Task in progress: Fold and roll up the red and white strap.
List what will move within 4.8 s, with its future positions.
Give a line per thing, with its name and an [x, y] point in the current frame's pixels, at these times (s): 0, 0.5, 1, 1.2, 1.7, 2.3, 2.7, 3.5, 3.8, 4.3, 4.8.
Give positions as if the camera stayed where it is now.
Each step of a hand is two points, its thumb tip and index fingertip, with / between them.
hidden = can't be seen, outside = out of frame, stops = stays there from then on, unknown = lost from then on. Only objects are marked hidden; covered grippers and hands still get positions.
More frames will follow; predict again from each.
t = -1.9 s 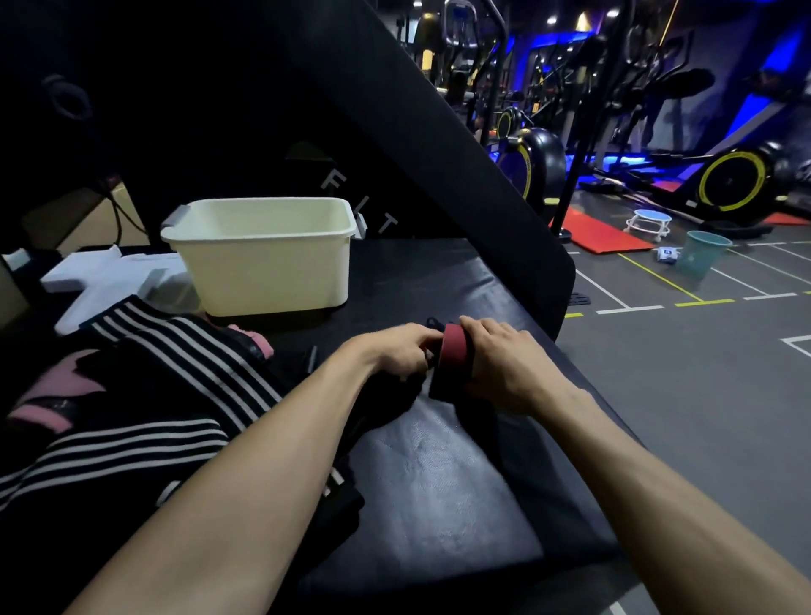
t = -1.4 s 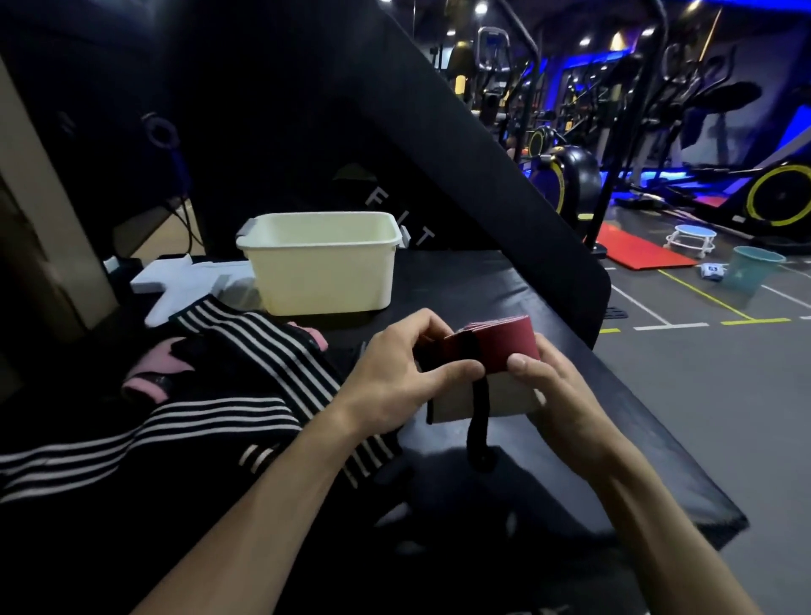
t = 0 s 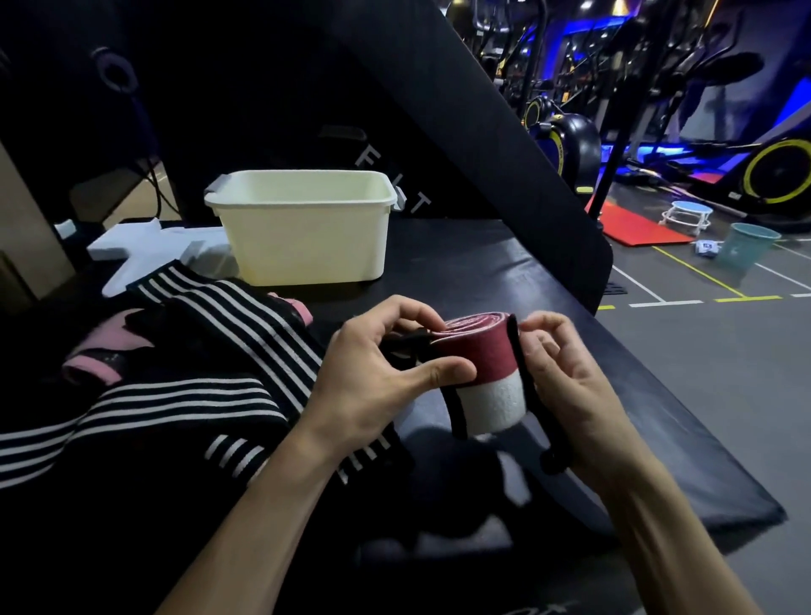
red and white strap: [483, 373] [482, 368] [480, 370] [490, 366] [490, 377] [473, 391] [485, 385] [479, 374] [474, 383] [465, 366] [495, 374]
left hand: [480, 366]/[445, 329] [488, 346]/[446, 344] [404, 319]/[418, 318] [396, 325]/[418, 328] [424, 320]/[428, 320] [383, 311]/[385, 305] [409, 373]/[417, 340] [415, 389]/[435, 371] [427, 349]/[442, 371] [453, 380]/[396, 355] [442, 368]/[431, 370]
right hand: [525, 334]/[515, 332] [439, 411]/[468, 341] [450, 420]/[491, 350] [462, 417]/[499, 343] [474, 416]/[492, 355] [453, 434]/[478, 371] [469, 421]/[487, 366] [485, 398]/[470, 350] [500, 412]/[459, 361] [498, 387]/[474, 327] [453, 417]/[496, 339]

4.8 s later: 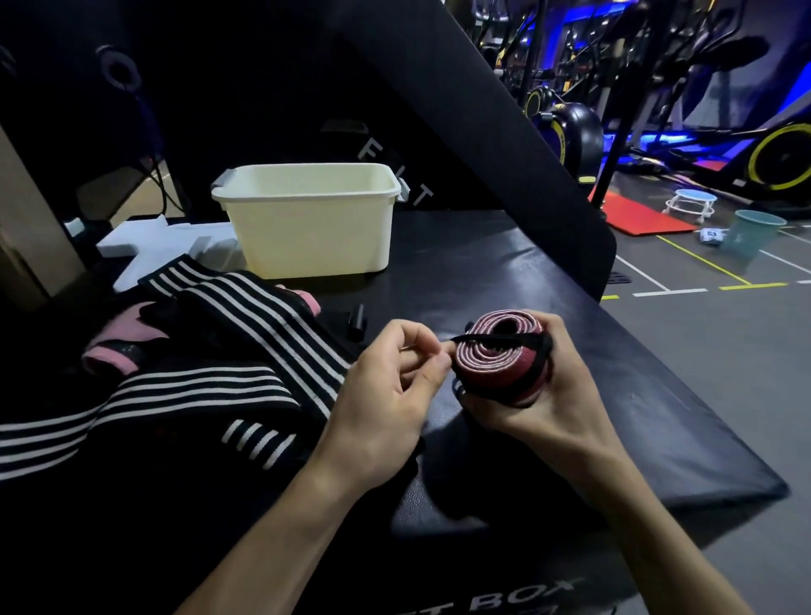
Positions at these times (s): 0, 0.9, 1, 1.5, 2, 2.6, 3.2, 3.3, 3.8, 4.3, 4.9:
red and white strap: [502, 356] [493, 372] [492, 369] [492, 383] [477, 396] [470, 398] [482, 409] [483, 408] [477, 424] [479, 384] [492, 363]
left hand: [450, 352]/[440, 354] [443, 348]/[461, 334] [445, 348]/[458, 329] [447, 358]/[448, 322] [447, 361]/[451, 353] [428, 362]/[433, 380] [448, 363]/[443, 378] [448, 368]/[449, 374] [448, 369]/[443, 380] [435, 358]/[436, 386] [450, 329]/[449, 326]
right hand: [462, 399]/[503, 323] [463, 425]/[486, 340] [468, 421]/[486, 338] [463, 434]/[480, 353] [458, 451]/[461, 369] [459, 457]/[465, 355] [466, 457]/[465, 366] [472, 458]/[466, 370] [481, 482]/[471, 376] [478, 402]/[470, 355] [507, 343]/[479, 333]

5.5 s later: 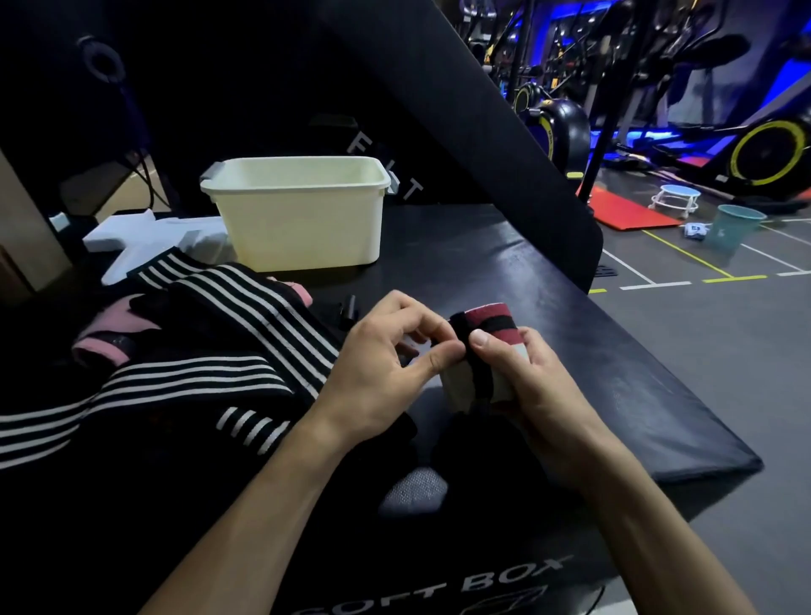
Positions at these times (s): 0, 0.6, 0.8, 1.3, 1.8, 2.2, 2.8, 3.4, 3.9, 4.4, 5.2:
red and white strap: [484, 354] [389, 305] [389, 296] [378, 289] [389, 297] [424, 321] [466, 346] [465, 372] [465, 383] [484, 398] [476, 354]
left hand: [463, 342]/[455, 337] [416, 304]/[383, 272] [417, 311]/[378, 264] [406, 297]/[367, 261] [392, 283]/[403, 276] [397, 287]/[447, 301] [434, 304]/[452, 298] [447, 343]/[444, 326] [439, 328]/[441, 337] [460, 344]/[454, 361] [444, 344]/[460, 362]
right hand: [473, 339]/[477, 336] [482, 324]/[478, 319] [491, 317]/[454, 338] [448, 379]/[452, 368] [495, 302]/[498, 317] [470, 314]/[472, 321] [498, 308]/[489, 321] [486, 327]/[481, 329] [488, 343]/[485, 340] [495, 343]/[502, 338] [464, 363]/[477, 309]

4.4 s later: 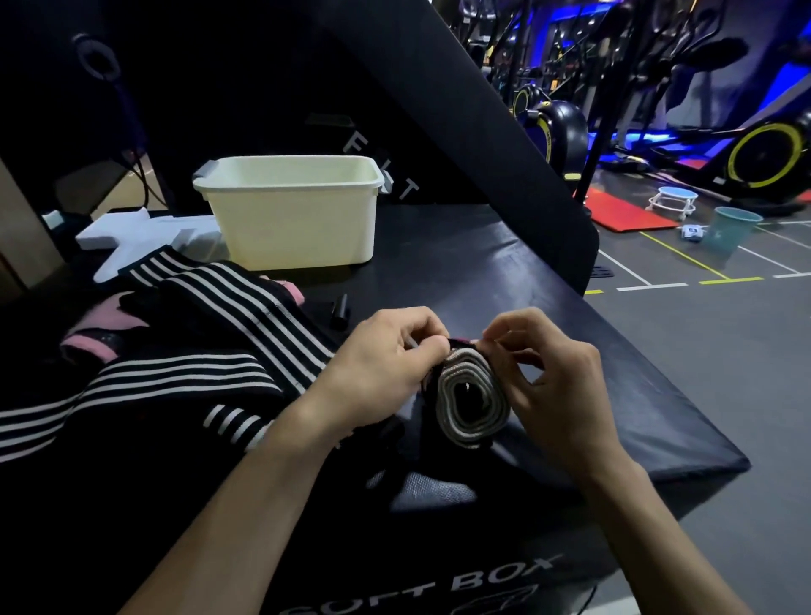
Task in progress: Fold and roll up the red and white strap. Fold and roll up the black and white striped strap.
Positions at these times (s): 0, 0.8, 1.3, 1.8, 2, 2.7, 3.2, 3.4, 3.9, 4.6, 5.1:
red and white strap: [469, 396] [464, 351] [450, 352] [461, 360] [460, 359] [453, 363] [456, 362] [447, 349] [356, 229] [336, 255] [336, 255]
black and white striped strap: [258, 321] [258, 321] [258, 321] [258, 321] [258, 321] [258, 321] [258, 321] [258, 321] [258, 321] [234, 309] [307, 254]
left hand: [448, 342]/[442, 359] [433, 343]/[447, 360] [418, 367]/[406, 385] [417, 365]/[417, 379] [414, 369]/[405, 384] [412, 362]/[412, 378] [396, 360]/[411, 358] [341, 323]/[364, 317] [183, 319]/[216, 275] [177, 290]/[194, 237] [325, 315]/[308, 270]
right hand: [483, 341]/[490, 337] [452, 361]/[466, 308] [429, 376]/[456, 327] [451, 388]/[458, 336] [449, 389]/[455, 340] [478, 329]/[444, 335] [435, 408]/[461, 321] [423, 387]/[452, 307] [326, 232]/[365, 201] [227, 270]/[235, 262] [343, 135]/[327, 100]

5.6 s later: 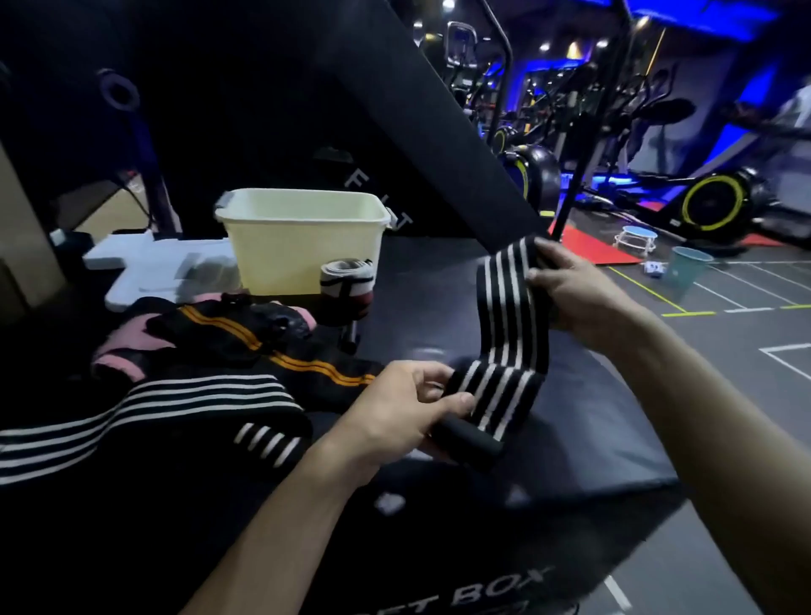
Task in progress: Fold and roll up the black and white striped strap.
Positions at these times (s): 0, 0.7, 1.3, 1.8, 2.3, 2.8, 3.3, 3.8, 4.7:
black and white striped strap: [512, 332] [464, 360] [458, 360] [466, 362] [471, 366] [491, 431] stops
black and white striped strap: [146, 403] [146, 403] [146, 403] [146, 403] [146, 403] [146, 403] [200, 394] [313, 296] [477, 349]
left hand: [468, 399]/[472, 398] [476, 418]/[467, 408] [444, 396]/[450, 413] [447, 405]/[449, 390] [458, 403]/[454, 407] [334, 318]/[348, 317] [189, 438]/[210, 369] [200, 377]/[190, 376] [408, 405]/[424, 363]
right hand: [527, 278]/[514, 247] [469, 308]/[456, 282] [429, 324]/[437, 328] [444, 340]/[437, 287] [429, 335]/[442, 304] [370, 305]/[352, 290] [251, 392]/[249, 383] [411, 222]/[397, 235] [545, 274]/[530, 278]

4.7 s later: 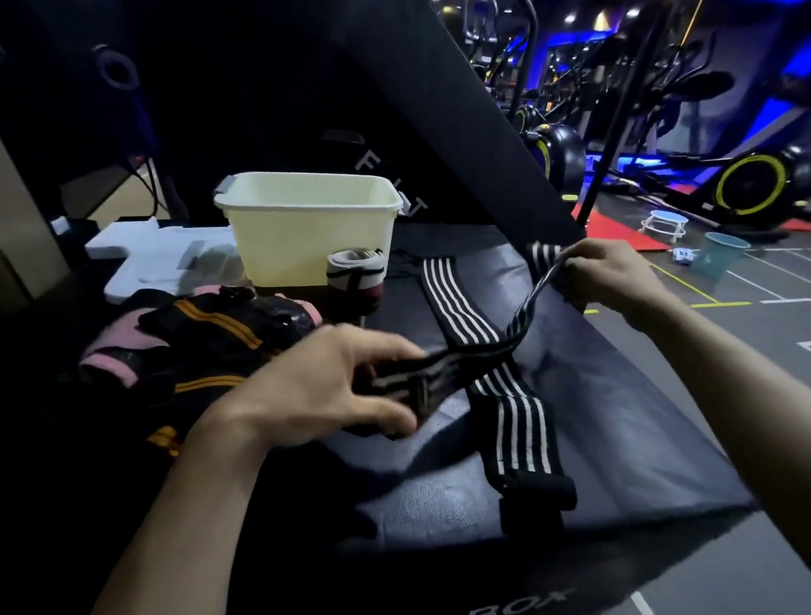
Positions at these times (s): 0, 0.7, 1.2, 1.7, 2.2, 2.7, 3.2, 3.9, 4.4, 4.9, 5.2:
black and white striped strap: [497, 350] [481, 296] [462, 299] [481, 323] [489, 342] [489, 337] [490, 342] stops
left hand: [418, 420]/[437, 371] [466, 352]/[495, 310] [488, 343]/[495, 317] [537, 389]/[539, 380] [514, 431]/[535, 422] [537, 425]/[552, 420] [572, 435]/[540, 435] [544, 513]/[553, 494] [535, 451]/[530, 429] [554, 448]/[541, 408] [561, 462]/[552, 429]
right hand: [575, 266]/[557, 270] [478, 252]/[461, 209] [466, 285]/[453, 259] [560, 363]/[538, 394] [545, 431]/[536, 418] [558, 422]/[553, 407] [586, 408]/[584, 400] [551, 431]/[546, 426] [546, 437]/[541, 434] [568, 447]/[553, 436] [591, 448]/[581, 444]

